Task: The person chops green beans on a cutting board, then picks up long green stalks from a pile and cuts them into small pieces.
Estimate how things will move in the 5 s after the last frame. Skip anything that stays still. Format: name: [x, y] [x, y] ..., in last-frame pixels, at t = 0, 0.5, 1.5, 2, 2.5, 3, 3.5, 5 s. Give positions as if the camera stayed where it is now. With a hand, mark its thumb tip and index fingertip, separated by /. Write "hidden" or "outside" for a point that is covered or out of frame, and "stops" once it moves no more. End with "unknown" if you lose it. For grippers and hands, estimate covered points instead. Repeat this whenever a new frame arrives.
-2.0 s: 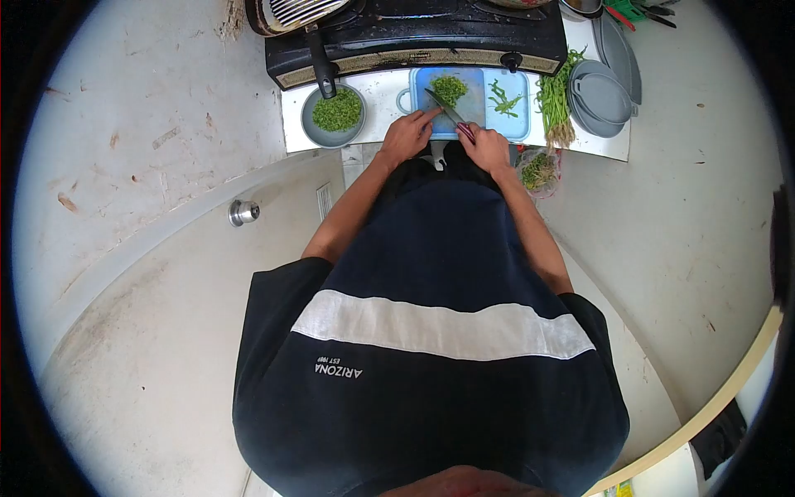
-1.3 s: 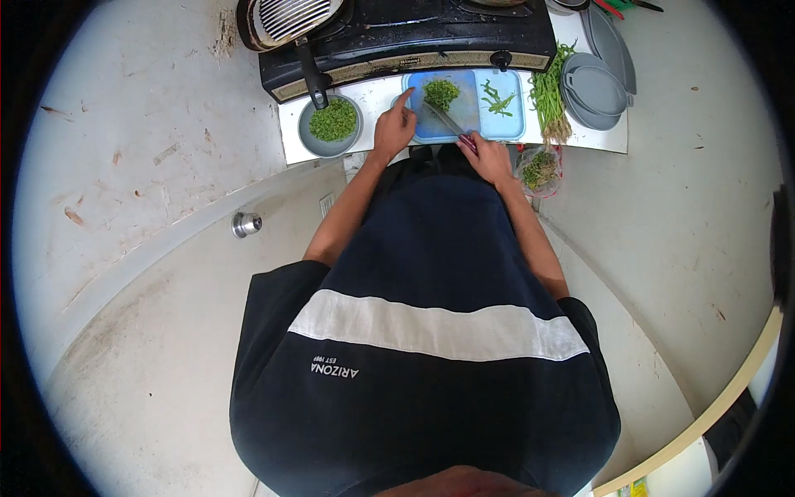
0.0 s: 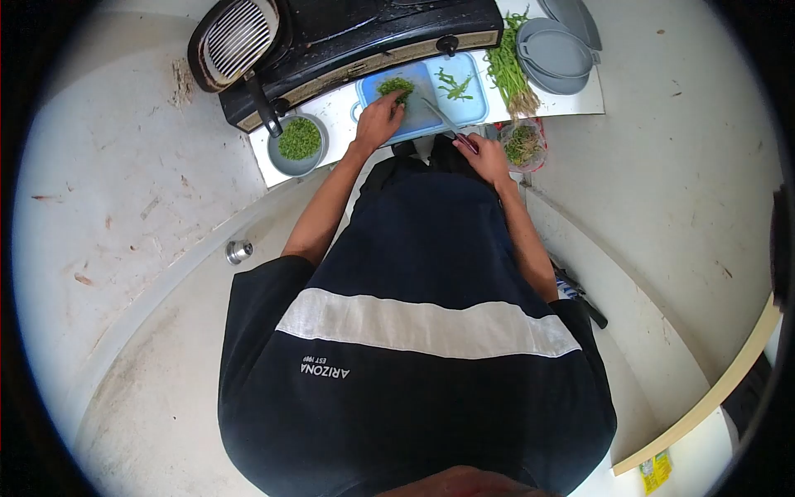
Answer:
knife with red handle: [450, 125] [520, 134] [523, 127] [521, 124] [518, 122] [517, 121] [518, 122] [479, 57]
left hand: [402, 108]/[403, 92] [452, 96]/[467, 92] [454, 94]/[468, 88] [459, 95]/[467, 94] [463, 94]/[469, 90] [461, 97]/[468, 94] [467, 89]/[469, 87] [458, 85]/[460, 86]
right hand: [456, 144]/[467, 146] [517, 144]/[520, 152] [520, 136]/[523, 146] [519, 132]/[522, 144] [515, 129]/[518, 139] [514, 129]/[517, 139] [515, 128]/[517, 136] [469, 85]/[467, 77]

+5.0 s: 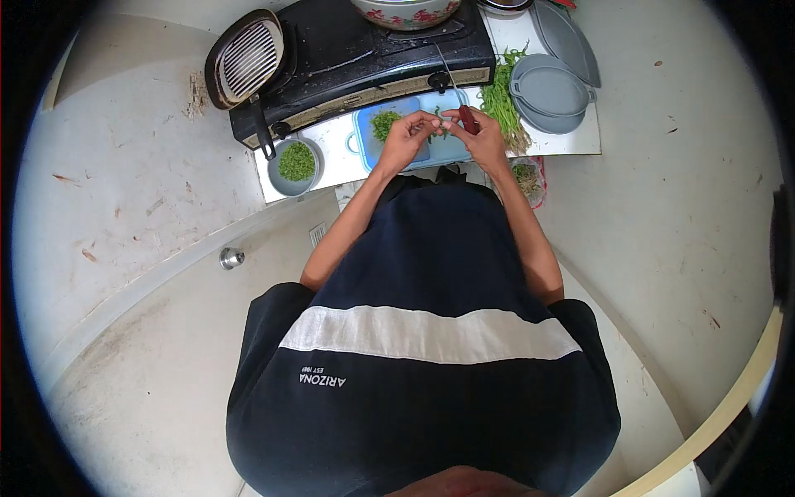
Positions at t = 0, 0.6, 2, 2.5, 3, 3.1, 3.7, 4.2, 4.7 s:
knife with red handle: [458, 96] [405, 129] [408, 152] [400, 154] [401, 129] [400, 125] [404, 158] [395, 133] [399, 145]
small bunch of green stalks: [439, 121] [380, 158] [345, 170] [346, 195] [351, 186] [351, 182] [351, 177] [361, 165] [374, 155]
left hand: [437, 123]/[440, 124] [377, 163]/[381, 164] [356, 160]/[357, 157] [355, 181]/[356, 181] [361, 171]/[361, 171] [362, 169]/[362, 169] [362, 168]/[363, 167] [370, 158]/[367, 156] [378, 153]/[376, 151]
right hand: [446, 124]/[447, 115] [389, 156]/[394, 155] [423, 162]/[433, 154] [413, 159]/[419, 147] [408, 135]/[418, 125] [407, 132]/[418, 125] [420, 162]/[426, 151] [406, 138]/[417, 132] [411, 153]/[420, 149]

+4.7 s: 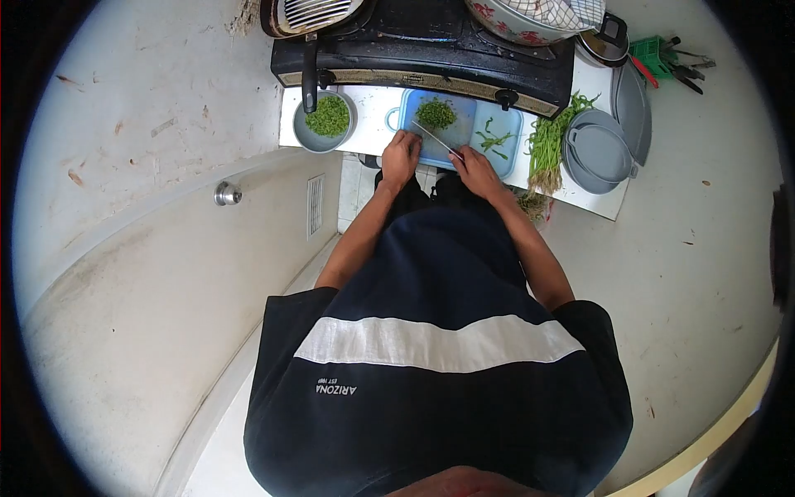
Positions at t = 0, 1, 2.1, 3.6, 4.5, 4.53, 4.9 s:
left hand: [418, 142]/[417, 139] [417, 151]/[422, 142] stops
right hand: [452, 156]/[461, 154] [438, 161]/[451, 159] [439, 164]/[453, 163] [443, 166]/[457, 162] stops

